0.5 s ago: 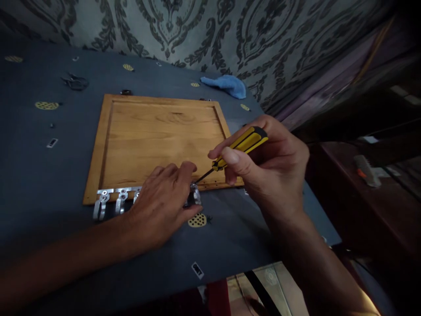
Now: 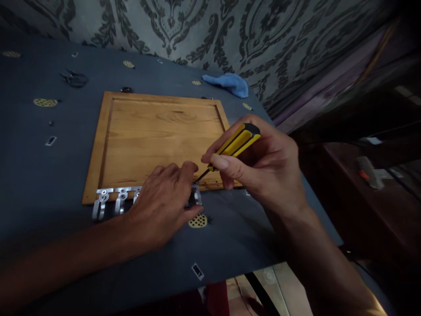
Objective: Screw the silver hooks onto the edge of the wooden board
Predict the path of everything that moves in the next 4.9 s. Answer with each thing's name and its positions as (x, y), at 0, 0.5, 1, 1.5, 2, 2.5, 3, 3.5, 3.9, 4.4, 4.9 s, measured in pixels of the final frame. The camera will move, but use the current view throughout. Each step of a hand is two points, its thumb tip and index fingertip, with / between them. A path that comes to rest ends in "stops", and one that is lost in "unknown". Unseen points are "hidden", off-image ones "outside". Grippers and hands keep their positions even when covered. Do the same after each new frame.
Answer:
yellow and black screwdriver: (228, 153) (239, 158) (239, 161) (237, 159) (236, 157) (235, 158) (237, 157) (238, 158) (240, 163) (235, 157) (238, 158)
right hand: (208, 159)/(220, 151) (218, 164)/(225, 155) (218, 169)/(224, 155) (216, 171)/(215, 155) (224, 168)/(216, 142) (221, 168)/(214, 149) (220, 169)/(215, 152) (217, 171)/(217, 158) (212, 173)/(225, 173) (217, 164)/(216, 149) (221, 168)/(218, 149)

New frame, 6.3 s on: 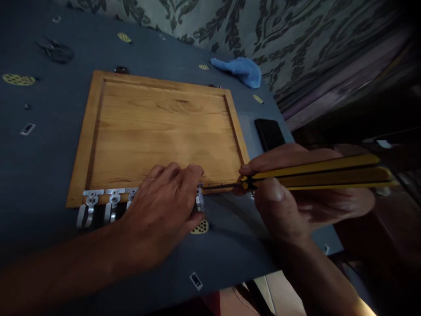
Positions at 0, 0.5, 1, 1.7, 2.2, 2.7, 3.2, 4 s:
yellow and black screwdriver: (289, 178) (270, 172) (268, 192) (263, 187) (258, 179) (256, 169) (259, 181) (266, 183)
right hand: (254, 176)/(257, 182) (236, 172)/(242, 180) (227, 197)/(225, 187) (228, 201)/(224, 174) (233, 198)/(230, 169) (235, 188)/(234, 152) (236, 198)/(233, 161) (227, 194)/(237, 172)

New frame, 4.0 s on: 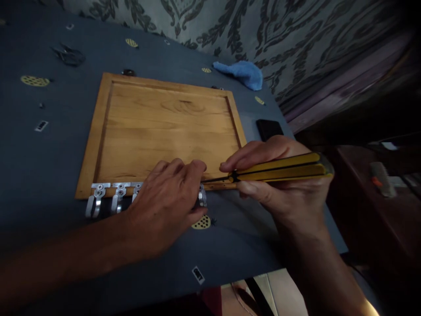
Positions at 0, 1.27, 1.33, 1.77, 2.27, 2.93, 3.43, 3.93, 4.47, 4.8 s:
yellow and black screwdriver: (266, 172) (263, 170) (262, 170) (258, 172) (266, 176) (276, 181) (268, 171) (262, 186) (259, 173) (255, 171)

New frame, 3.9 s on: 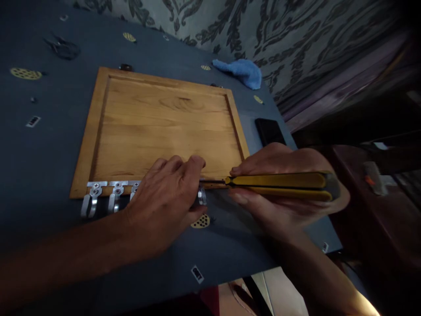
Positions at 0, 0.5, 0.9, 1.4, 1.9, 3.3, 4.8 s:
yellow and black screwdriver: (264, 183) (262, 171) (257, 168) (254, 167) (326, 164) (263, 178) (259, 183)
right hand: (215, 189)/(234, 182) (236, 187)/(228, 176) (223, 178)/(225, 171) (221, 173)/(224, 174) (246, 185)/(248, 174) (219, 185)/(231, 183) (214, 187)/(228, 179)

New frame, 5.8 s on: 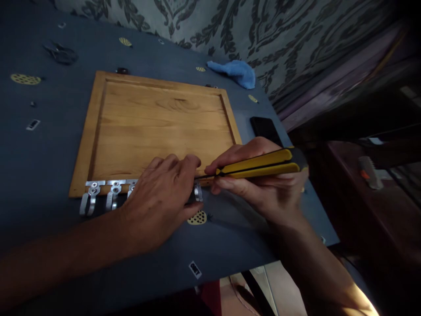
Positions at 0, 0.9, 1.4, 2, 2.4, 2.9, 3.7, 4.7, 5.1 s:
yellow and black screwdriver: (247, 169) (303, 179) (257, 160) (249, 163) (250, 161) (269, 145) (251, 158) (232, 136) (224, 140)
right hand: (210, 185)/(219, 171) (224, 174)/(232, 185) (214, 166)/(223, 171) (214, 171)/(215, 181) (217, 174)/(213, 172) (239, 151)/(234, 147) (221, 167)/(218, 171) (224, 130)/(238, 124) (218, 135)/(230, 127)

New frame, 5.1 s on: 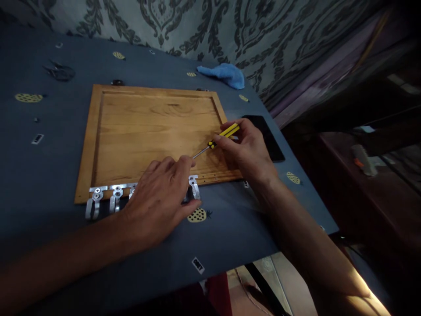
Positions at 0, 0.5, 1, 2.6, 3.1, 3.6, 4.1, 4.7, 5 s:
yellow and black screwdriver: (218, 140) (206, 148) (208, 147) (208, 147) (208, 147) (208, 147) (208, 147) hidden hidden
left hand: (192, 197)/(194, 172) (193, 196)/(193, 170) (188, 195)/(194, 173) (186, 195)/(198, 172) (183, 193)/(197, 173) (186, 192)/(196, 174) (201, 200)/(195, 171) (190, 194)/(194, 171) (197, 197)/(195, 170)
right hand: (211, 136)/(222, 127) (211, 144)/(210, 149) (208, 202)/(209, 212) (206, 227)/(220, 237) unknown

